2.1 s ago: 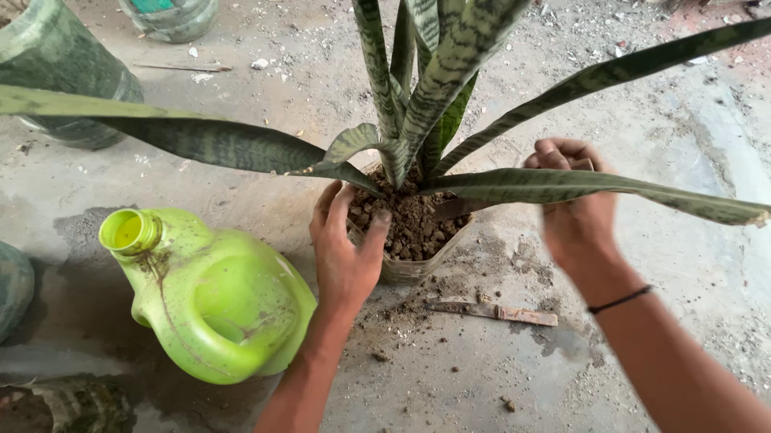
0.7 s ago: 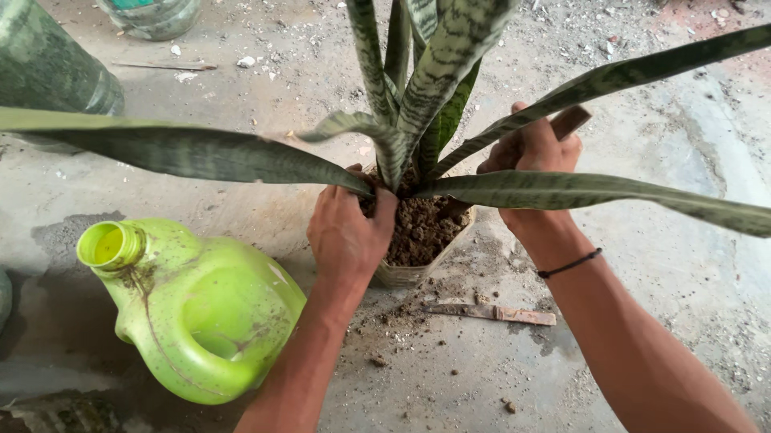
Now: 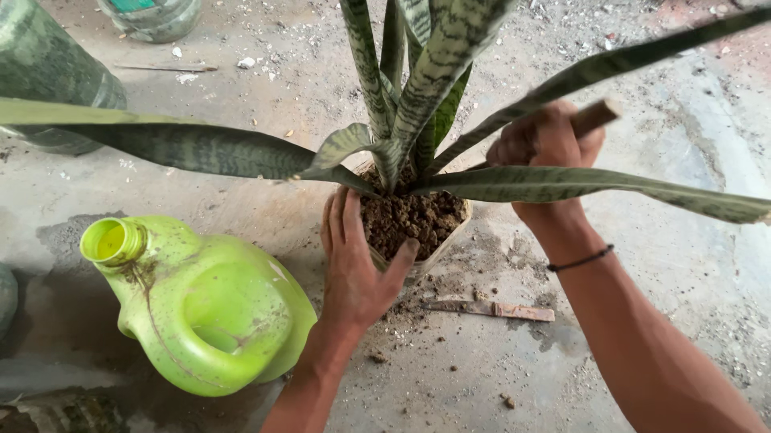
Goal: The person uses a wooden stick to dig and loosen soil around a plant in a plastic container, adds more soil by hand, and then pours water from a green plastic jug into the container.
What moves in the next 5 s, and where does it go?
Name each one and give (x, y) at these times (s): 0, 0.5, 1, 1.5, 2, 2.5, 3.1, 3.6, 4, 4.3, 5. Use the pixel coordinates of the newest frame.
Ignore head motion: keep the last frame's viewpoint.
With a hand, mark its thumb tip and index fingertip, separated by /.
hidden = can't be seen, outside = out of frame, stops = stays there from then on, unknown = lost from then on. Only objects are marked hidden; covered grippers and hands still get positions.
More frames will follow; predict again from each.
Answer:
flat brown digging stick: (530, 150) (511, 164) (544, 165) (538, 176) (536, 183) (539, 185) (537, 187) (537, 184) (535, 184) (548, 182) (558, 159)
left hand: (417, 240)/(348, 189) (418, 248)/(349, 195) (431, 233)/(437, 201) (425, 230)/(417, 216) (390, 217)/(394, 209) (389, 205)/(399, 207) (393, 196)/(401, 213) (400, 200)/(413, 200) (393, 199)/(407, 222) (386, 192)/(402, 222) (413, 207)/(408, 247)
right hand: (536, 105)/(535, 145) (515, 111)/(508, 138) (570, 107)/(565, 142) (576, 111)/(573, 160) (572, 123)/(570, 147) (574, 128)/(567, 149) (569, 126)/(568, 151) (566, 127)/(563, 147) (565, 124)/(564, 149) (580, 119)/(585, 160) (576, 106)/(592, 153)

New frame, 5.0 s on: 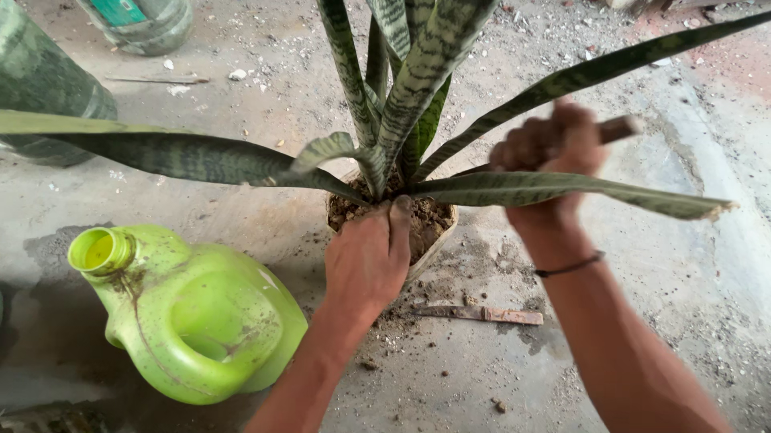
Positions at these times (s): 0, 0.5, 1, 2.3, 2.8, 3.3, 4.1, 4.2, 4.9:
flat brown digging stick: (536, 159) (538, 172) (537, 153) (536, 179) (499, 188) (505, 181) (510, 181) (534, 167) (509, 184)
left hand: (400, 207)/(397, 247) (380, 238)/(395, 224) (418, 271)/(402, 237) (419, 274)/(407, 228) (421, 271)/(405, 224) (420, 270)/(404, 222) (417, 270)/(402, 223) stops
right hand: (551, 109)/(567, 153) (586, 146)/(563, 184) (556, 106)/(566, 151) (577, 162)/(557, 197) (530, 181)/(515, 205) (541, 155)/(522, 184) (563, 153)/(535, 195) (569, 129)/(547, 175) (549, 160)/(529, 194)

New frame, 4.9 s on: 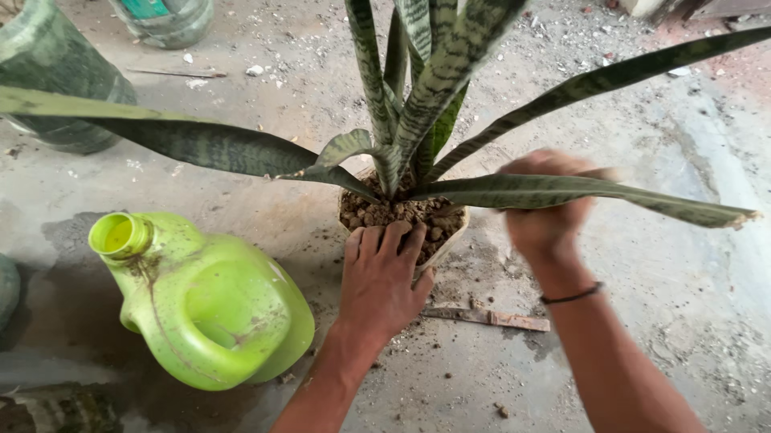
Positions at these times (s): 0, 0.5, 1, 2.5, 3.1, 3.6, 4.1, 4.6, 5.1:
flat brown digging stick: (530, 190) (550, 183) (562, 170) (519, 156) (556, 207) (599, 216) (601, 219) (600, 216) (608, 215)
left hand: (432, 273)/(416, 228) (432, 273)/(416, 228) (434, 276)/(420, 231) (453, 265)/(457, 259) (437, 242)/(432, 231) (420, 223)/(431, 218) (419, 213)/(432, 219) (428, 220)/(438, 214) (429, 213)/(433, 210)
right hand: (573, 168)/(550, 201) (584, 166)/(556, 192) (590, 135)/(580, 178) (553, 97)/(541, 132) (610, 174)/(606, 217) (671, 181)/(652, 224) (678, 188)/(656, 232) (682, 185)/(656, 228) (695, 184)/(665, 229)

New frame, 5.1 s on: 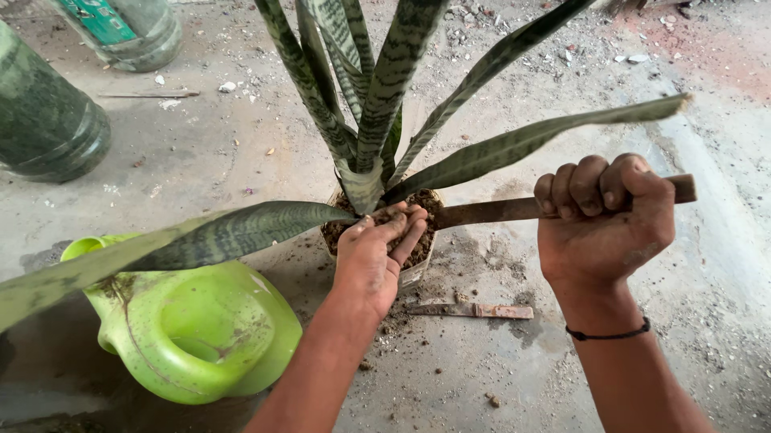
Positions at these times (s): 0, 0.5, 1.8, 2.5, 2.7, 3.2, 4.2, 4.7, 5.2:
flat brown digging stick: (561, 203) (585, 178) (475, 221) (475, 221) (475, 221) (474, 222) (483, 217) (482, 222) (479, 222)
left hand: (399, 216)/(403, 212) (389, 211)/(402, 207) (528, 330)/(526, 306) (540, 330)/(534, 316) (515, 309)/(505, 301) (517, 310)/(517, 309) (486, 290)/(468, 278) (516, 298)/(517, 250) (533, 319)/(528, 267)
right hand: (634, 168)/(614, 212) (627, 133)/(613, 171) (444, 193)/(455, 203) (440, 193)/(453, 203) (441, 197)/(452, 204) (438, 197)/(451, 203) (452, 188)/(461, 198) (448, 196)/(457, 206) (445, 197)/(454, 205)

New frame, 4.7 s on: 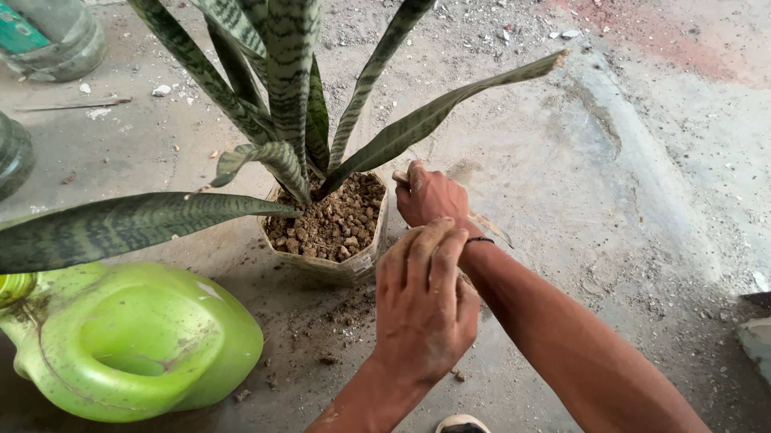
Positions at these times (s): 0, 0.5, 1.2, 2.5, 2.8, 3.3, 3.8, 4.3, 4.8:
flat brown digging stick: (438, 204) (436, 205) (537, 187) (416, 171) (466, 181) (428, 225) (409, 239) (410, 230) (413, 222)
snake plant in plastic container: (322, 202) (322, 202) (325, 210) (334, 209) (334, 211) (331, 215) (326, 215) stops
left hand: (464, 276)/(459, 228) (483, 295)/(472, 244) (304, 260)/(301, 243) (303, 258)/(291, 226) (305, 261)/(287, 230) (297, 265)/(285, 231) (296, 265)/(282, 230) (300, 268)/(285, 242) (300, 266)/(284, 233)
right hand: (402, 182)/(413, 191) (399, 183)/(410, 190) (623, 127)/(598, 187) (455, 86)/(459, 110) (502, 167)/(488, 162) (453, 234)/(438, 224) (426, 246)/(414, 240) (448, 233)/(449, 223) (463, 226)/(446, 225)

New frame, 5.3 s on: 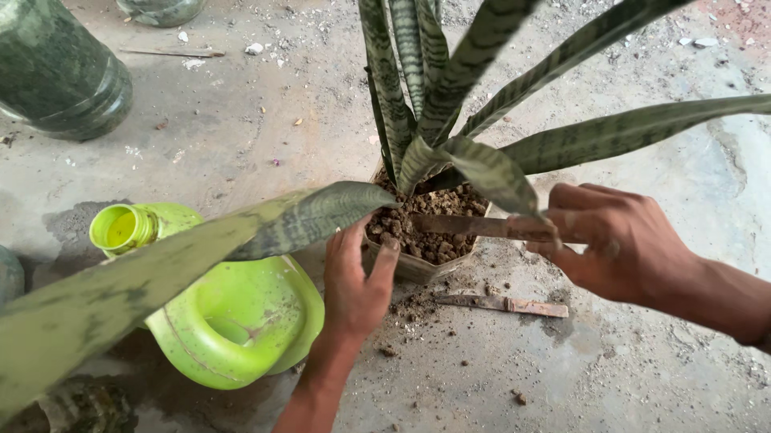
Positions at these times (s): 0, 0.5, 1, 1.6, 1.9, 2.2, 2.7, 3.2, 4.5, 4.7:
flat brown digging stick: (506, 229) (503, 228) (502, 227) (499, 228) (498, 227) (499, 226) (498, 228) (497, 227) (480, 225) (483, 230)
left hand: (392, 243)/(370, 213) (377, 249)/(364, 225) (356, 253)/(355, 218) (361, 279)/(397, 230) (365, 282)/(406, 230) (369, 284)/(410, 240) (404, 292)/(418, 327) (413, 277)/(442, 328) (392, 238)/(375, 202) (398, 240)/(372, 204)
right hand: (537, 235)/(528, 225) (529, 254)/(498, 222) (547, 232)/(489, 224) (527, 253)/(485, 222) (526, 254)/(491, 221) (528, 255)/(486, 223) (526, 251)/(483, 219) (528, 255)/(479, 222) (484, 241)/(458, 224) (496, 242)/(478, 232)

